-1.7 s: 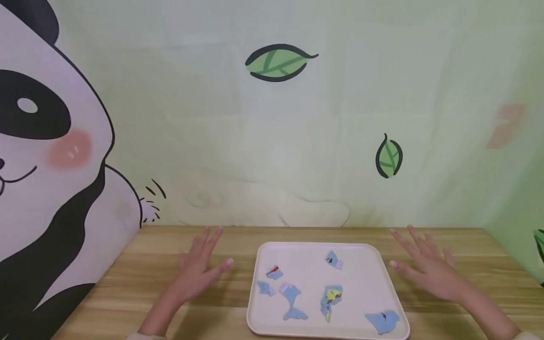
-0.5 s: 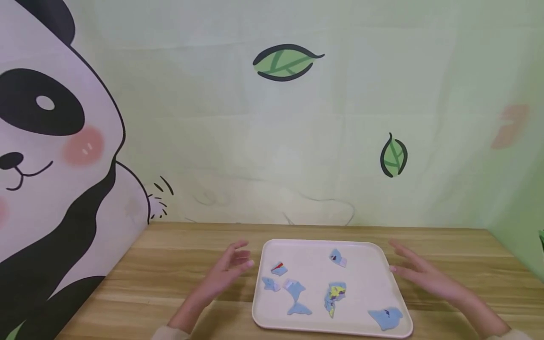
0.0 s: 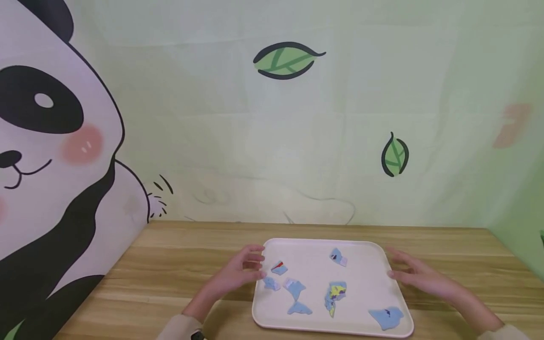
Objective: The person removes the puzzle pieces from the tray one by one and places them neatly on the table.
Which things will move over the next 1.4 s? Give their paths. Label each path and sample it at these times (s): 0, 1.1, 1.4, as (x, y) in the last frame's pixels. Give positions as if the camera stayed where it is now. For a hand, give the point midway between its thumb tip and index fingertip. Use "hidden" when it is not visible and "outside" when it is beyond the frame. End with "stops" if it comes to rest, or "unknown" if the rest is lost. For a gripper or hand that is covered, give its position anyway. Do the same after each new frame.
left hand: (263, 253) (277, 260) (279, 262)
right hand: (375, 253) (376, 267) (376, 267)

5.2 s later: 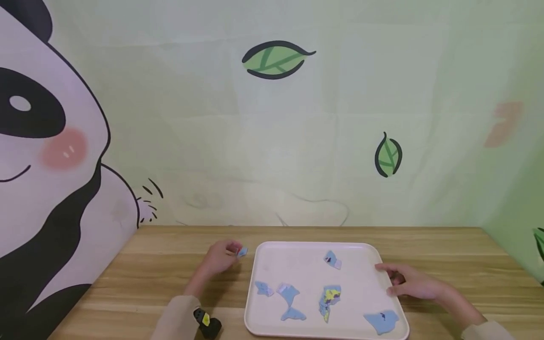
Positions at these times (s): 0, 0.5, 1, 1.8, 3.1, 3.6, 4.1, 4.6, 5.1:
small blue and pink puzzle piece: (264, 289) (264, 289) (264, 289) (266, 289) (265, 289) (263, 290) (252, 276) (240, 267) (237, 267)
left hand: (241, 247) (255, 261) (262, 272) (266, 279) (263, 282) (262, 283) (253, 267) (242, 260) (238, 260)

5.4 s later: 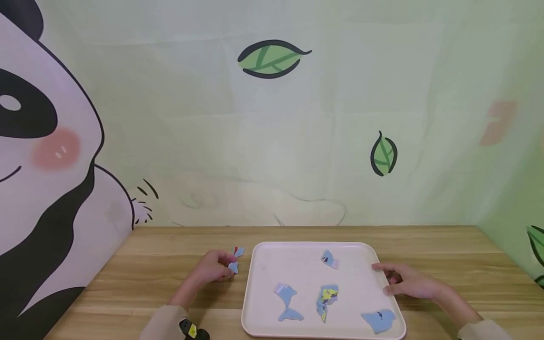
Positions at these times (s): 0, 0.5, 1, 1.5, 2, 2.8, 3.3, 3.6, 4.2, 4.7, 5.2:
flared blue puzzle piece with pink edge: (285, 293) (285, 293) (285, 293) (285, 293) (285, 293) (287, 292) (287, 294) (286, 294) (283, 295) (272, 287) (246, 282)
left hand: (235, 260) (235, 261) (241, 261) (262, 268) (276, 275) (283, 283) (281, 283) (281, 284) (277, 288) (268, 278) (246, 273)

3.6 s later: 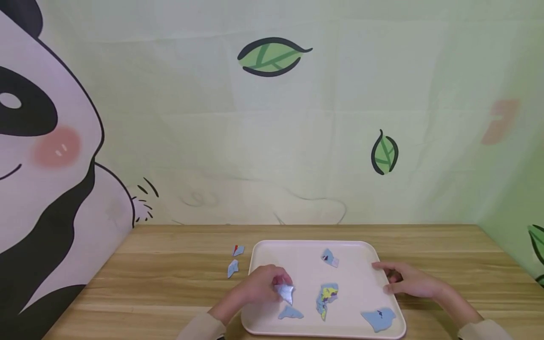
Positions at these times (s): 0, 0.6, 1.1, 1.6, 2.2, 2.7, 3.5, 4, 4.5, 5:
flared blue puzzle piece with pink edge: (286, 293) (283, 294) (272, 286) (246, 281) (232, 285) (228, 287) stops
left hand: (281, 283) (277, 286) (268, 276) (246, 271) (233, 276) (229, 278) (226, 279) (229, 278) (258, 283) (280, 293)

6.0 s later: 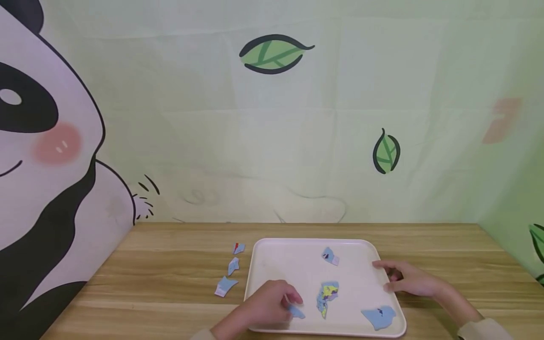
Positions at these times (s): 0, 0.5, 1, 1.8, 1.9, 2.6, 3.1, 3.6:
plain blue triangular puzzle piece: (295, 312) (295, 312) (285, 307) (256, 280) (251, 274) (228, 255) (220, 251) (220, 250)
left hand: (290, 300) (290, 301) (284, 301) (258, 273) (254, 269) (233, 249) (225, 246) (222, 246)

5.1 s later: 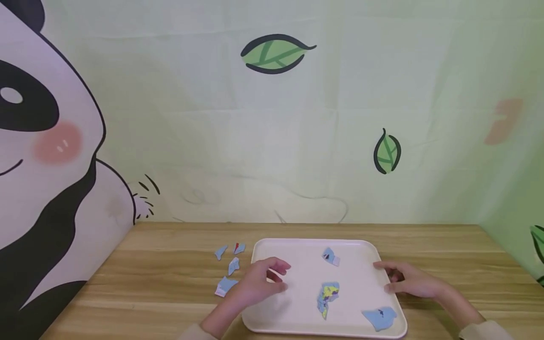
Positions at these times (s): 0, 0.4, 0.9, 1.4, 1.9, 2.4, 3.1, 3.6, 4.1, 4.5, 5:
blue and yellow puzzle piece: (328, 296) (328, 296) (328, 296) (330, 293) (329, 296) (325, 297) (313, 293) (287, 280) (252, 268) (229, 265) (208, 269)
left hand: (284, 268) (308, 279) (318, 282) (319, 284) (319, 288) (318, 292) (308, 284) (285, 271) (252, 261) (228, 258) (211, 259)

